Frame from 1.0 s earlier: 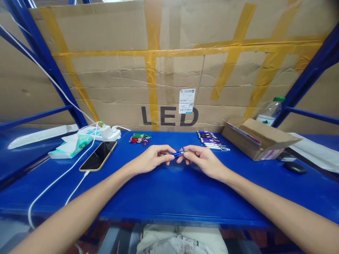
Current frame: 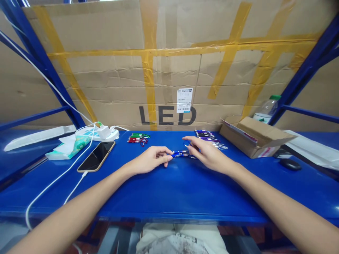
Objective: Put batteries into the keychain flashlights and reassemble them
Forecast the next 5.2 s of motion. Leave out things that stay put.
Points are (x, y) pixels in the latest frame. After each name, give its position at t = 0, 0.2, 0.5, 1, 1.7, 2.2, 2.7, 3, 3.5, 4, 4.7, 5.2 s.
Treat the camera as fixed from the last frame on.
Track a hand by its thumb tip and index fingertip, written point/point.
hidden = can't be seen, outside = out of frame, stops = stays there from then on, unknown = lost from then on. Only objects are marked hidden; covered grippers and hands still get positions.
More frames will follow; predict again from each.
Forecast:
blue keychain flashlight: (173, 155) (173, 156) (174, 156) (175, 157) (175, 162) (173, 164) (173, 164) (173, 163) (173, 164) (173, 163) (175, 162) (175, 159)
left hand: (175, 157)/(175, 158) (175, 158)/(173, 158) (174, 157)/(173, 158) (173, 157)/(174, 158) (173, 164)/(175, 162) (173, 166)/(175, 162) (173, 166)/(175, 162) (174, 167)/(175, 162) (173, 166)/(176, 162) (173, 166)/(174, 162) (173, 161)/(172, 161) (173, 158)/(173, 161)
right hand: (188, 147)/(181, 142) (195, 148)/(192, 152) (200, 156)/(201, 160) (201, 158)/(201, 160) (199, 158)/(201, 160) (200, 158)/(201, 159) (200, 157)/(200, 159) (200, 157)/(201, 158) (200, 157)/(201, 158) (200, 157)/(201, 159) (199, 153)/(199, 156) (195, 142)/(194, 145)

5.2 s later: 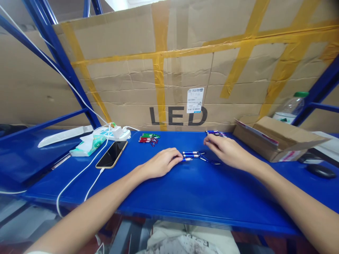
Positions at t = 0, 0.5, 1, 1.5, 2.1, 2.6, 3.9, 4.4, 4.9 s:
left hand: (183, 158)/(183, 161) (185, 159)/(184, 158) (186, 161)/(185, 157) (185, 160)/(185, 157) (185, 158)/(187, 160) (184, 158)/(184, 154) (186, 156)/(184, 156) (185, 155)/(185, 161) (185, 149)/(182, 164)
right hand: (207, 143)/(205, 146) (200, 149)/(200, 152) (193, 156)/(198, 163) (191, 157)/(197, 163) (193, 157)/(193, 161) (191, 152)/(196, 162) (194, 153)/(195, 157) (193, 155)/(193, 159) (197, 154)/(194, 157)

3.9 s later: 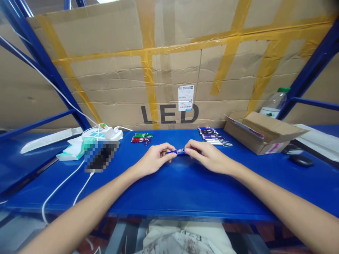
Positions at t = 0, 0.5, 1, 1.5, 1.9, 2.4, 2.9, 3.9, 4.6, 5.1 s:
blue keychain flashlight: (177, 152) (178, 153) (177, 152) (175, 153) (176, 154) (175, 154) (175, 160) (171, 160) stops
left hand: (178, 154)/(176, 154) (177, 153)/(177, 159) (176, 147)/(174, 162) (178, 154)/(178, 156) (180, 157)/(180, 155) (178, 156)/(179, 155) (178, 161)/(181, 161) (174, 162)/(177, 160) (174, 164)/(176, 160) (175, 163)/(175, 161)
right hand: (185, 151)/(186, 155) (184, 152)/(185, 157) (188, 152)/(185, 154) (199, 155)/(204, 159) (207, 162)/(211, 164) (205, 153)/(211, 157) (197, 150)/(199, 153) (191, 154)/(190, 158) (192, 152)/(192, 155) (194, 149)/(194, 152)

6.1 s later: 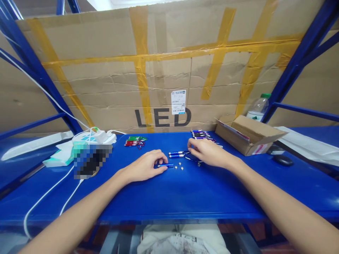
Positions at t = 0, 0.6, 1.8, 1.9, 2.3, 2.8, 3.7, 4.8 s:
blue keychain flashlight: (177, 156) (177, 156) (174, 155) (174, 155) (172, 154) (167, 152) stops
left hand: (167, 167)/(167, 164) (165, 157)/(166, 160) (167, 161)/(168, 159) (168, 161)/(168, 160) (170, 162)/(171, 156) (166, 153)/(166, 151) (165, 151)/(167, 153) (167, 152)/(168, 154)
right hand: (191, 148)/(191, 152) (187, 157)/(189, 157) (182, 153)/(183, 156) (182, 155)/(182, 156) (176, 154)/(178, 155) (179, 154)/(170, 150) (181, 152)/(172, 151) (177, 154)/(169, 150)

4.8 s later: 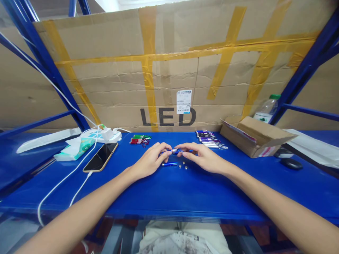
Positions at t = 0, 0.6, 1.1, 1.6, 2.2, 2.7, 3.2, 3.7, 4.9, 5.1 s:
left hand: (172, 151)/(172, 153) (174, 156)/(174, 154) (176, 159)/(175, 157) (171, 152)/(172, 151) (171, 152)/(172, 153) (171, 153)/(172, 153) (174, 155)/(174, 154) (173, 155)/(176, 156) (172, 152)/(175, 153) (171, 150)/(172, 156)
right hand: (182, 153)/(174, 148) (181, 156)/(177, 153) (181, 152)/(175, 150) (194, 148)/(190, 148) (200, 154)/(200, 157) (199, 155)/(197, 158) (186, 152)/(185, 153) (181, 156)/(179, 160) (180, 151)/(181, 157) (180, 152)/(181, 157)

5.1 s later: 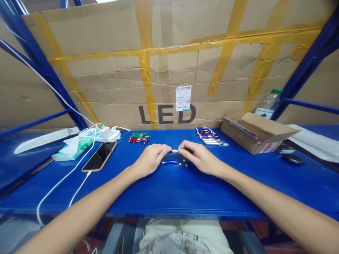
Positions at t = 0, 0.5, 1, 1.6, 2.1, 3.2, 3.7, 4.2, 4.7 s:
blue keychain flashlight: (173, 151) (168, 150) (168, 152) (169, 156) (167, 156) (167, 159) stops
left hand: (170, 148)/(172, 154) (171, 150)/(172, 150) (171, 154)/(172, 152) (169, 153)/(170, 154) (174, 163)/(167, 163) (174, 164)/(171, 159) (173, 159)/(168, 158) (170, 155)/(169, 156) (169, 155)/(169, 157)
right hand: (179, 150)/(181, 155) (190, 151)/(193, 156) (190, 151)/(192, 155) (184, 152)/(182, 155) (184, 151)/(183, 154) (187, 151)/(182, 153) (185, 154)/(180, 153) (183, 157)/(181, 156) (188, 145)/(185, 147)

